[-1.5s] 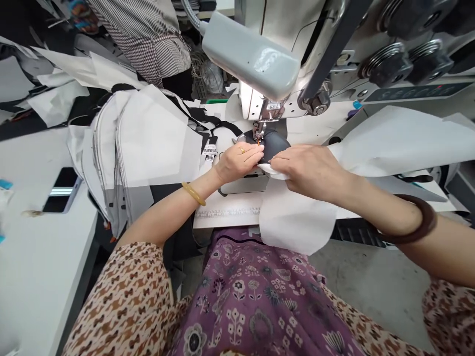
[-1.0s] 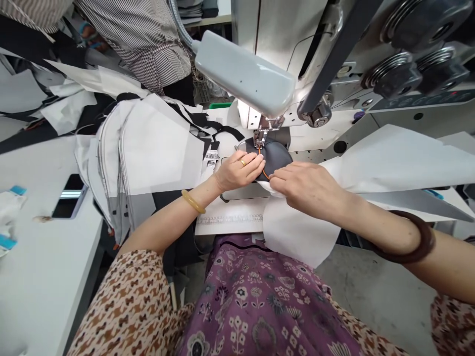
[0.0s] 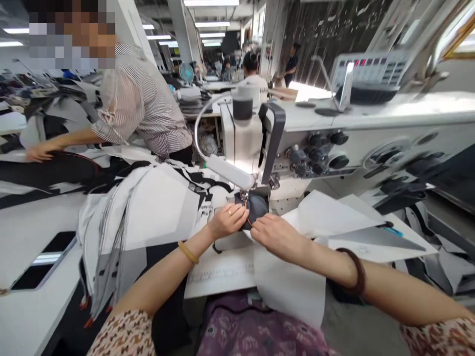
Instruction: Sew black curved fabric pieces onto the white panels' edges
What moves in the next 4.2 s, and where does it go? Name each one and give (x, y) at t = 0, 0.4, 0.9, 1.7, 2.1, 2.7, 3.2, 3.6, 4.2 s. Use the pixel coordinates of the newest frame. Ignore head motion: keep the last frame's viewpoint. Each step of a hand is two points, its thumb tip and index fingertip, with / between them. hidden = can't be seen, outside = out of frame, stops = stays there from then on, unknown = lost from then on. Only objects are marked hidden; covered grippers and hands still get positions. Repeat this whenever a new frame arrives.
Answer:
black and white fabric panel with orange piping: (282, 242) (276, 236) (272, 228) (272, 234) (268, 231) (276, 236) (286, 224) (277, 229) (268, 229)
left hand: (246, 215)/(250, 212) (245, 213)/(251, 211) (246, 209)/(250, 203) (245, 210)/(250, 208) (242, 205)/(246, 206) (249, 207)/(250, 206) (244, 202)/(243, 208) (250, 204)/(244, 205) (246, 210)/(251, 208)
right hand: (260, 229)/(261, 234) (272, 225)/(272, 233) (272, 212)/(270, 218) (264, 217)/(265, 225) (257, 212)/(258, 219) (272, 232)/(271, 227) (273, 210)/(267, 210) (269, 213)/(264, 212) (266, 223)/(266, 231)

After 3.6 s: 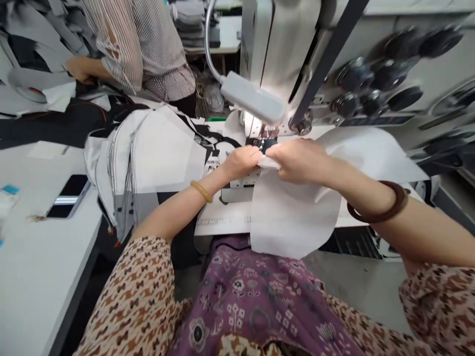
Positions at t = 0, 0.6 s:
black and white fabric panel with orange piping: (289, 188) (278, 188)
right hand: (284, 169)/(279, 169) (279, 181)/(276, 189)

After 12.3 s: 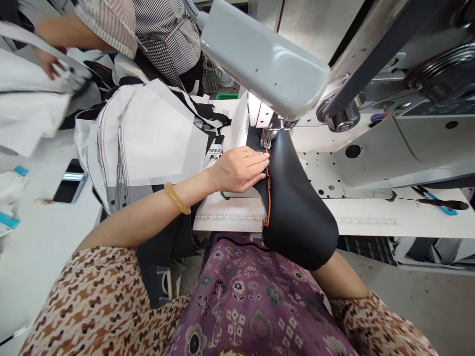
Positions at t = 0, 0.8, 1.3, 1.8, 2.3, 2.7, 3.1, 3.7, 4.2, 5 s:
black and white fabric panel with orange piping: (286, 188) (285, 183) (284, 182) (286, 179) (287, 176) (287, 171) (284, 165) (288, 157) (284, 154) (288, 143)
black, white and gray fabric panel: (162, 140) (162, 140) (162, 140) (162, 140) (162, 140) (162, 140) (162, 140) (162, 140) (162, 140) (162, 151)
left hand: (264, 176)/(271, 166) (262, 170)/(266, 157) (263, 172)/(268, 161) (261, 166)/(269, 156) (259, 162)/(267, 157) (260, 159)/(266, 154) (260, 157)/(267, 157) (269, 159)/(270, 156) (263, 171)/(268, 168) (147, 163)/(139, 159)

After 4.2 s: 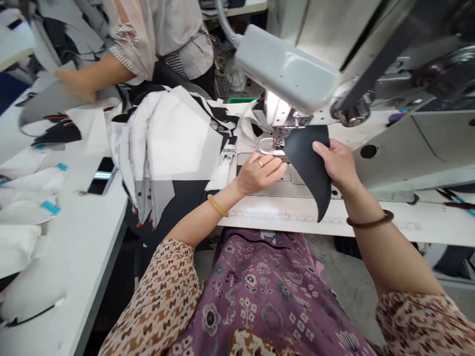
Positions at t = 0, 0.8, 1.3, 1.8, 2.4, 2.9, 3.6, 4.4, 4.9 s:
black and white fabric panel with orange piping: (298, 153) (303, 142) (303, 142) (303, 142) (303, 142) (303, 142) (303, 142) hidden hidden
black, white and gray fabric panel: (182, 143) (184, 149) (245, 206) (280, 235) (272, 236) (278, 203) (283, 190) (301, 186) (305, 187)
left hand: (278, 169)/(283, 166) (171, 159)/(164, 156) (222, 204)/(228, 196) (228, 200)/(229, 204) (244, 193)/(244, 191) (256, 148)/(254, 129) (257, 159)/(271, 156) (274, 162)/(283, 154) (273, 165)/(284, 156)
right hand: (316, 145)/(316, 150) (317, 158)/(325, 146) (273, 213)/(269, 205) unknown

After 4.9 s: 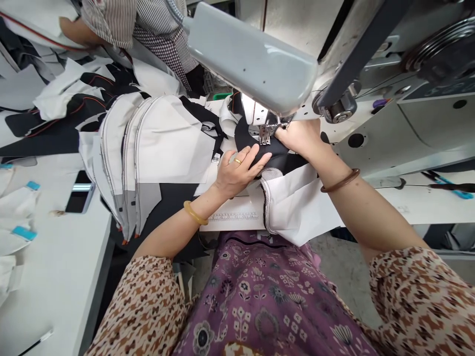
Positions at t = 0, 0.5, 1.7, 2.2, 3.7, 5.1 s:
black, white and gray fabric panel: (293, 186) (295, 185) (305, 181) (302, 179) (300, 171) (304, 170)
left hand: (258, 165)/(269, 154) (258, 164)/(269, 153) (266, 167)/(266, 163) (262, 163)/(268, 161) (274, 152)/(266, 153) (265, 161)/(257, 166)
right hand: (276, 125)/(276, 128) (272, 120)/(269, 120) (299, 184)/(297, 193) (303, 180)/(301, 189) (302, 153)/(298, 156) (282, 190)/(290, 183)

